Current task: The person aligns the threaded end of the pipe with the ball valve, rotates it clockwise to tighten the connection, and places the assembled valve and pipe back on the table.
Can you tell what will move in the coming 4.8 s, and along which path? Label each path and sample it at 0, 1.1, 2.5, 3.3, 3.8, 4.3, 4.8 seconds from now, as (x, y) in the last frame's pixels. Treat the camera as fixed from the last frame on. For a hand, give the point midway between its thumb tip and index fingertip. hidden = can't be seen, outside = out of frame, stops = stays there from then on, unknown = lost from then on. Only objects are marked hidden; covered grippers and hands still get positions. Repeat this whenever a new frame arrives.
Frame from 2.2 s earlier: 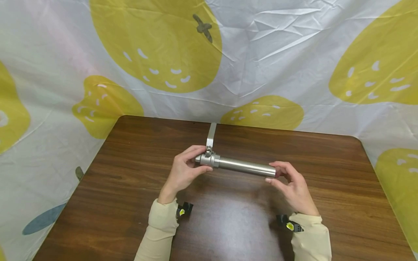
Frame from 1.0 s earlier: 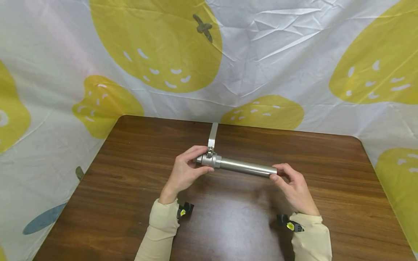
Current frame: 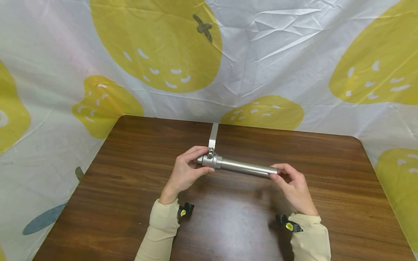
steel ball valve with lever handle: (210, 160) (208, 159) (208, 160) (212, 161) (212, 166) (215, 168) (216, 171)
threaded steel pipe: (249, 168) (248, 168) (247, 168) (247, 169) (245, 172) (246, 174) (247, 177)
left hand: (214, 159) (212, 158) (212, 159) (217, 160) (217, 166) (218, 167) (219, 169)
right hand: (269, 169) (268, 171) (266, 170) (265, 170) (262, 173) (263, 175) (262, 177)

